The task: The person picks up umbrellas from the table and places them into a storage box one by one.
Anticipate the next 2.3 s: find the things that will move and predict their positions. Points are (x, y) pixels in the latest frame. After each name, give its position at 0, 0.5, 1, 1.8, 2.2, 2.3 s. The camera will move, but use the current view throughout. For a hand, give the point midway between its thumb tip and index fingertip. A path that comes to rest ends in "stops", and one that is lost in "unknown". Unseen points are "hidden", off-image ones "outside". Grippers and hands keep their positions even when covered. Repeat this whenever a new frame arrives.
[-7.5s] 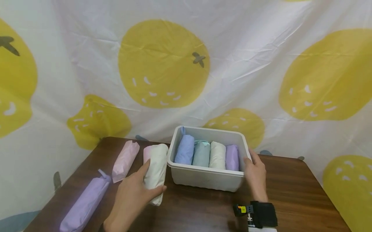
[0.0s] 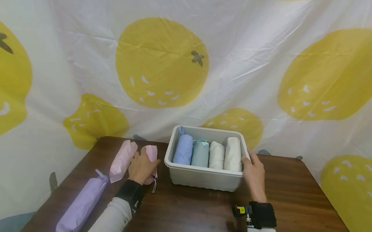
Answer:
pink umbrella with round handle: (151, 164) (150, 163) (149, 163) (149, 157) (155, 142) hidden
left hand: (151, 152) (150, 159) (149, 158) (149, 151) (152, 138) unknown

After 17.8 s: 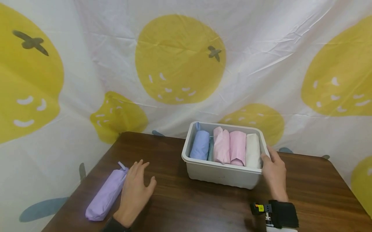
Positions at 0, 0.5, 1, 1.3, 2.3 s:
left hand: (151, 166) (132, 172) (120, 178) (118, 180) unknown

